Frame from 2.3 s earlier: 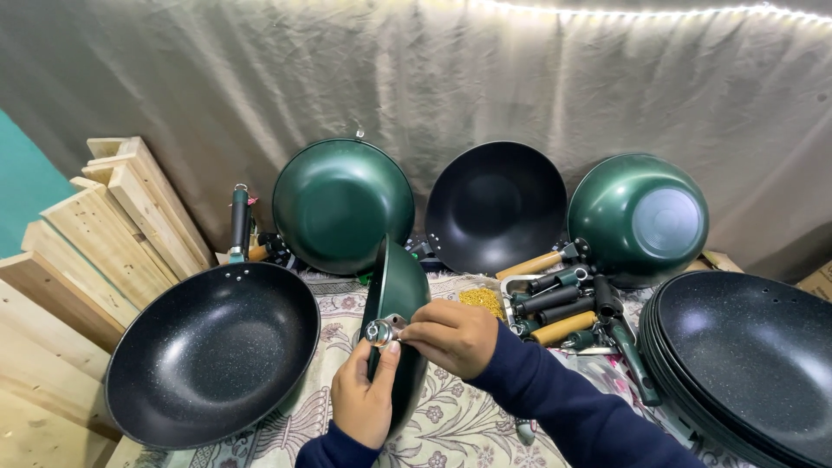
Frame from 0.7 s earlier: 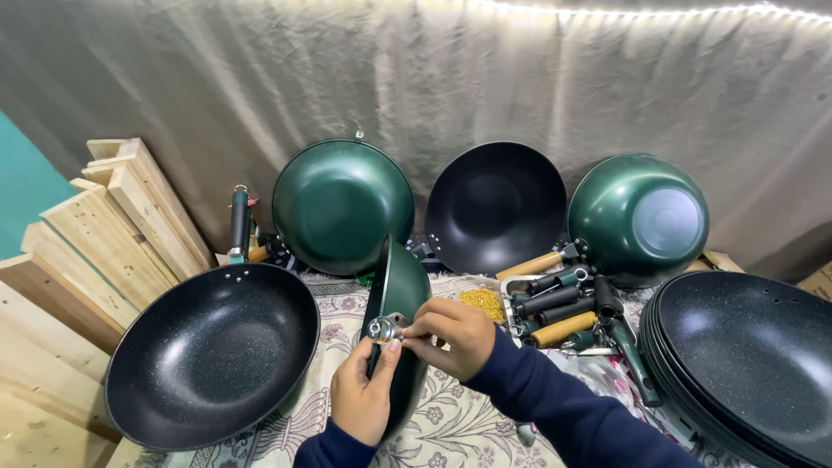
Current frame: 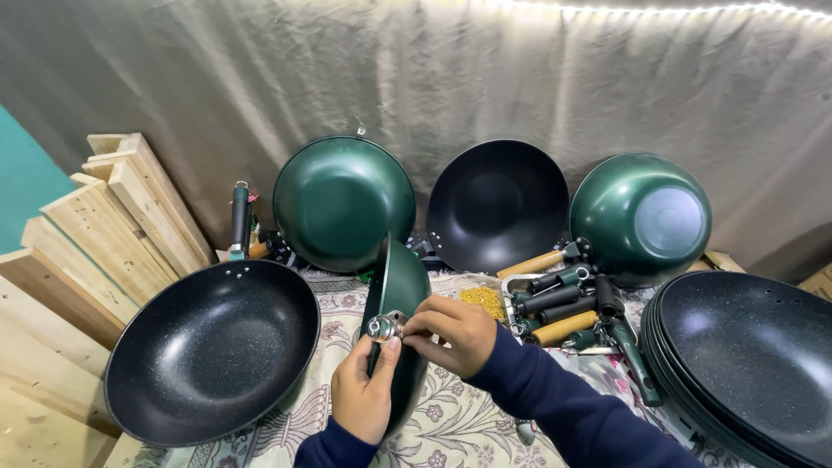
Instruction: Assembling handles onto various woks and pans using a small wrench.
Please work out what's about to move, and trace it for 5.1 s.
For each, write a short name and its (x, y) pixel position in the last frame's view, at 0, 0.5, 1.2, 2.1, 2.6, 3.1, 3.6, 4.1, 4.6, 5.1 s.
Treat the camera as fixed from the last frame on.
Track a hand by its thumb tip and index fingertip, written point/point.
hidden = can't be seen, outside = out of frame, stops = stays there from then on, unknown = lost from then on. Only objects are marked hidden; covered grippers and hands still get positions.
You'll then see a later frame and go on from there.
left hand: (394, 340)/(397, 358) (392, 341)/(394, 359) (391, 341)/(395, 321) (388, 338)/(398, 330) (390, 339)/(402, 335) (386, 337)/(397, 325) (387, 337)/(387, 364) (380, 335)/(385, 343) (380, 334)/(384, 353) (383, 333)/(385, 360)
right hand: (405, 336)/(409, 331) (405, 336)/(402, 327) (402, 339)/(407, 335) (402, 335)/(404, 331) (403, 338)/(418, 344) (403, 335)/(398, 329) (402, 335)/(401, 332) (499, 329)/(500, 322) (588, 387)/(582, 385) (582, 383)/(583, 372)

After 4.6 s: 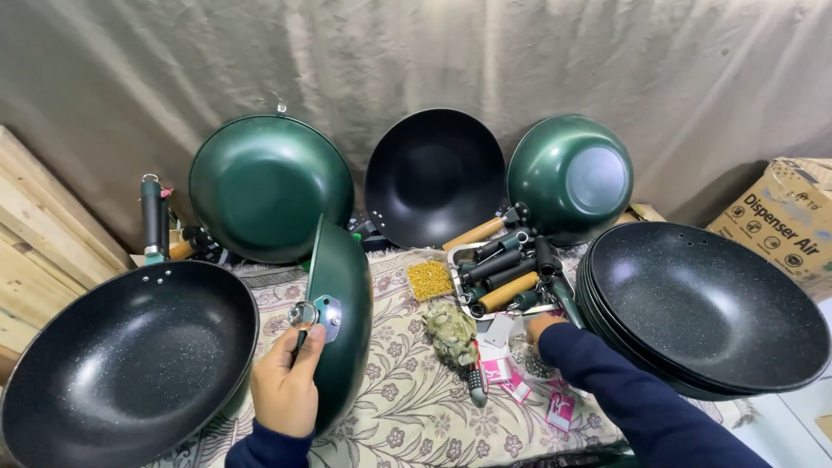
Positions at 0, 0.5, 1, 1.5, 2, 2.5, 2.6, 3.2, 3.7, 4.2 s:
green wok with handle: (338, 321) (341, 322) (340, 319) (341, 321) (343, 317) (349, 326) (348, 335) (334, 357) stops
small metal screw: hidden hidden hidden hidden hidden (398, 258) (352, 258) hidden hidden hidden
left hand: (317, 328)/(324, 347) (319, 327)/(326, 354) (318, 329)/(328, 353) (320, 328)/(334, 334) (323, 328)/(336, 339) (337, 348)/(347, 352) (336, 353)/(344, 366) (335, 357)/(325, 390) (337, 354)/(332, 383) (338, 354)/(341, 374)
right hand: (536, 347)/(530, 345) (531, 344)/(531, 333) (538, 328)/(535, 330) (541, 325)/(539, 325) (533, 318)/(534, 318) (405, 259)/(405, 261) (361, 257)/(358, 255) (352, 330)/(347, 341) stops

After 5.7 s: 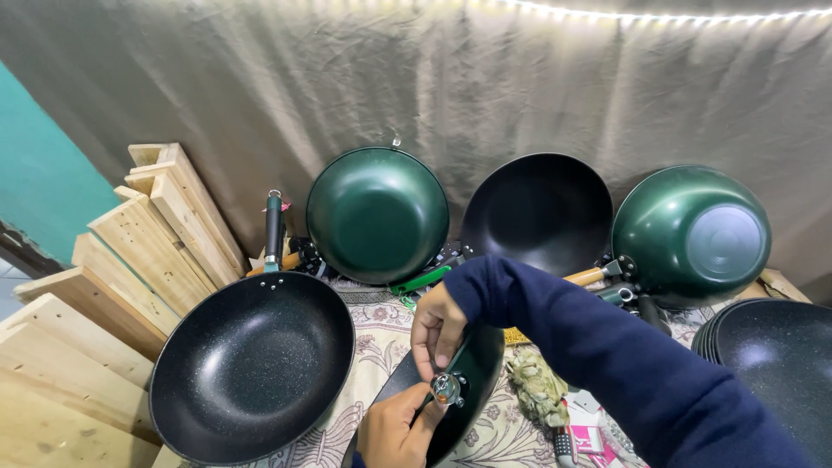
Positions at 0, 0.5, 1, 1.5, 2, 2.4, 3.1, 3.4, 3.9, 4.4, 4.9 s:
green wok with handle: (439, 394) (438, 385) (456, 385) (443, 367) (436, 359) (438, 360) (444, 363) stops
small metal nut: hidden hidden hidden hidden hidden hidden (473, 359) (452, 358) (454, 359) stops
left hand: (443, 394)/(439, 407) (448, 392)/(450, 376) (468, 399)/(460, 407) (438, 379)/(447, 361) (426, 371)/(433, 374) (429, 373)/(436, 361) (440, 384)/(449, 362) (438, 383)/(448, 370) (444, 385)/(456, 366) (449, 392)/(460, 370) (451, 393)/(463, 367)
right hand: (444, 367)/(427, 380) (456, 373)/(429, 368) (463, 381)/(454, 367) (594, 359)/(597, 353) (618, 407)/(614, 401) (612, 407)/(617, 403) (474, 361)/(477, 357) (453, 358)/(463, 359) (455, 362)/(470, 366) (457, 362)/(454, 347) (458, 362)/(454, 342)

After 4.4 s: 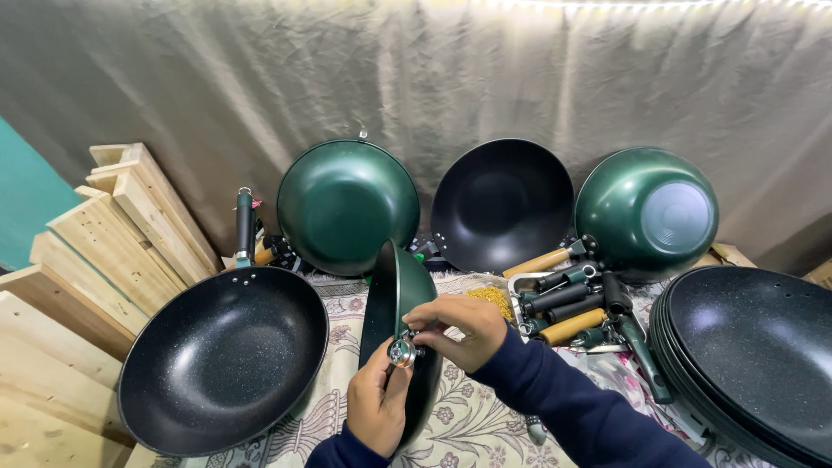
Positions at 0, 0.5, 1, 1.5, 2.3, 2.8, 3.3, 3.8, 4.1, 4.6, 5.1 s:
left hand: (404, 363)/(420, 346) (406, 364)/(423, 343) (405, 367)/(418, 338) (404, 365)/(418, 341) (404, 368)/(420, 345) (404, 369)/(422, 349) (406, 370)/(425, 346) (403, 368)/(421, 344) (405, 369)/(423, 346) (409, 361)/(419, 367) (406, 361)/(421, 345)

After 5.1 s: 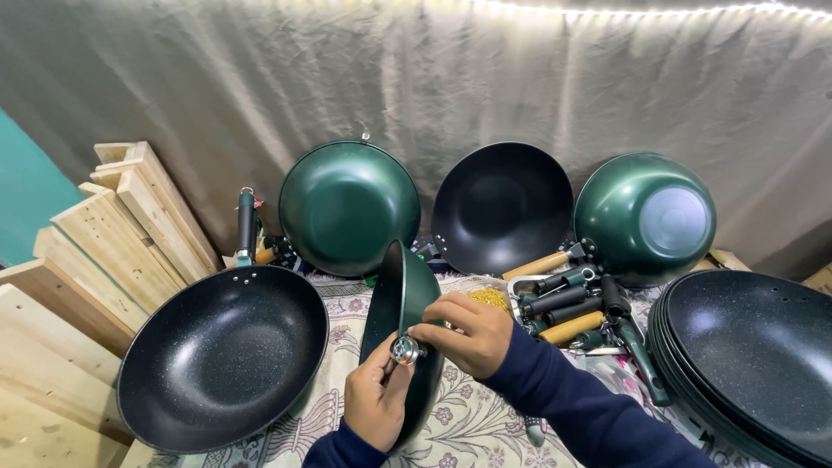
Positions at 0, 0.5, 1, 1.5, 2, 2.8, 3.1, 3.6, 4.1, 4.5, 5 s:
left hand: (408, 357)/(422, 343) (409, 355)/(422, 342) (408, 356)/(416, 327) (410, 353)/(420, 341) (408, 354)/(412, 333) (408, 355)/(408, 332) (410, 355)/(409, 331) (410, 357)/(410, 332) (414, 353)/(392, 323) (424, 360)/(398, 333) (419, 362)/(402, 388)
right hand: (424, 330)/(415, 327) (420, 332)/(422, 328) (423, 331)/(414, 324) (422, 331)/(418, 325) (421, 330)/(420, 328) (419, 333)/(421, 331) (418, 332)/(422, 331) (418, 333)/(423, 333) (423, 328)/(423, 324) (428, 330)/(408, 332) (437, 316)/(420, 318)

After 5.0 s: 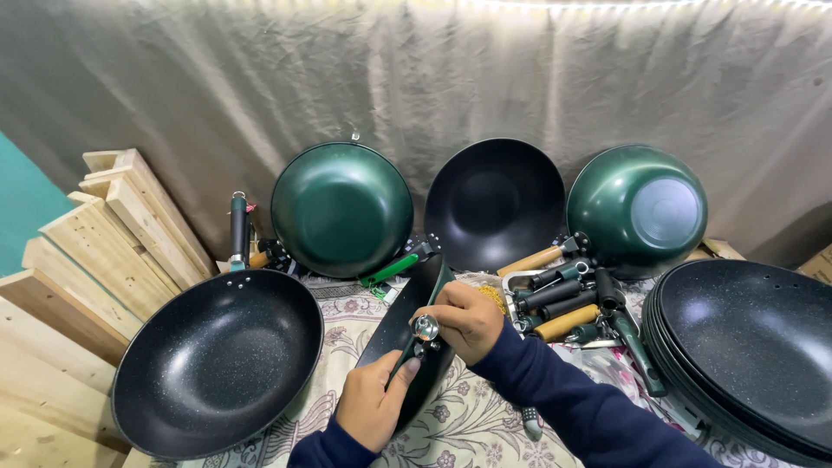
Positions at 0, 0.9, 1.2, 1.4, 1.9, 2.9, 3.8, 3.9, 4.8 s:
left hand: (414, 360)/(397, 387) (406, 359)/(397, 388) (395, 351)/(393, 374) (393, 350)/(396, 367) (393, 351)/(394, 373) (396, 349)/(393, 377) (399, 350)/(395, 378) (400, 351)/(393, 380) (408, 361)/(401, 386)
right hand: (430, 314)/(413, 317) (527, 317)/(524, 312) (581, 367)/(575, 362) (584, 378)/(569, 376) (594, 362)/(597, 354) (594, 369)/(597, 357) (597, 395)/(598, 376) (596, 396)/(597, 377) (500, 318)/(504, 314)

